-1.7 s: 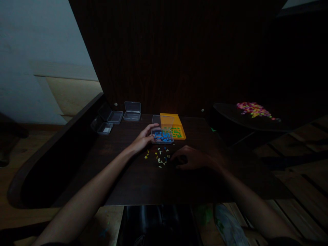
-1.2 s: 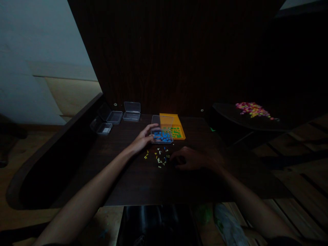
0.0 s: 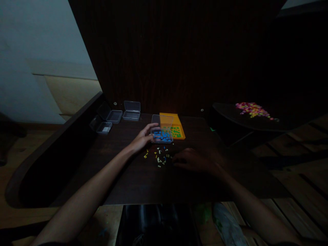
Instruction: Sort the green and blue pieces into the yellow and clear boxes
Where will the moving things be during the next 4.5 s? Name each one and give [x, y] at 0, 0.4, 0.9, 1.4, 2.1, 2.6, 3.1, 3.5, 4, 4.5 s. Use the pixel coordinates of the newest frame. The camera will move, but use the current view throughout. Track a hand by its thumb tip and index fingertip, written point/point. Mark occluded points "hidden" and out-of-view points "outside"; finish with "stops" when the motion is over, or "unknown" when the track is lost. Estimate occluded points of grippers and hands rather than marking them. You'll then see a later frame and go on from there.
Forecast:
right hand: [175, 165]/[172, 164] [176, 164]/[171, 164] [175, 165]/[173, 163] [171, 148]/[171, 145] [161, 139]/[162, 136] [163, 137]/[162, 136] [168, 136]/[165, 136] [167, 137]/[164, 139] [168, 142]/[164, 140] [167, 141]/[163, 140]

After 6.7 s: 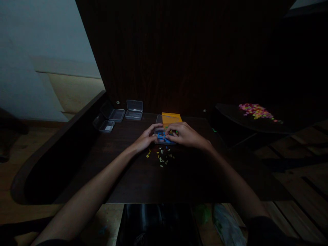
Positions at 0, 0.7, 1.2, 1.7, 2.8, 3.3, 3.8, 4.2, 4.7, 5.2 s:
clear plastic box with blue pieces: [164, 136] [163, 137] [164, 137] [164, 136] [161, 132] [161, 133] [161, 133] [161, 134] [151, 123] [151, 125]
left hand: [158, 140]/[164, 126] [158, 140]/[164, 126] [158, 140]/[164, 126] [158, 139]/[163, 126] [156, 137]/[157, 123] [156, 138]/[159, 124] [162, 142]/[163, 124] [160, 142]/[163, 125] [149, 130]/[145, 118] [153, 129]/[147, 120]
right hand: [166, 136]/[165, 137] [162, 135]/[160, 135] [168, 135]/[163, 135] [168, 137]/[163, 136] [170, 148]/[167, 148] [169, 148]/[167, 148] [163, 138]/[161, 139] [162, 138]/[159, 140] [185, 139]/[180, 139] [182, 142]/[178, 141]

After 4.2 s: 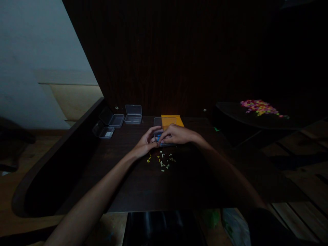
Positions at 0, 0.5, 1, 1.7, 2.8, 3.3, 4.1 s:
clear plastic box with blue pieces: [160, 137] [150, 126] [151, 128] [152, 124] [153, 121] stops
left hand: [160, 146]/[162, 127] [149, 133]/[144, 121] [153, 132]/[146, 124] [156, 129]/[148, 123] [143, 130]/[141, 121] [133, 127]/[134, 124] [132, 128]/[137, 123]
right hand: [162, 142]/[159, 144] [185, 141]/[181, 141] [183, 144]/[179, 144] [183, 144]/[178, 144] [180, 145]/[176, 145] [177, 148]/[173, 145] [177, 147]/[174, 144]

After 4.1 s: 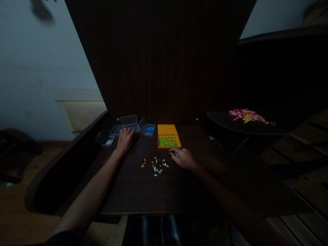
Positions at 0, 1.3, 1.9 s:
empty clear plastic box: [132, 127] [165, 142] [164, 145]
left hand: [130, 137]/[135, 133] [161, 154]/[170, 150] [161, 152]/[158, 135]
right hand: [171, 154]/[169, 152] [169, 153]/[174, 135] [170, 155]/[173, 137]

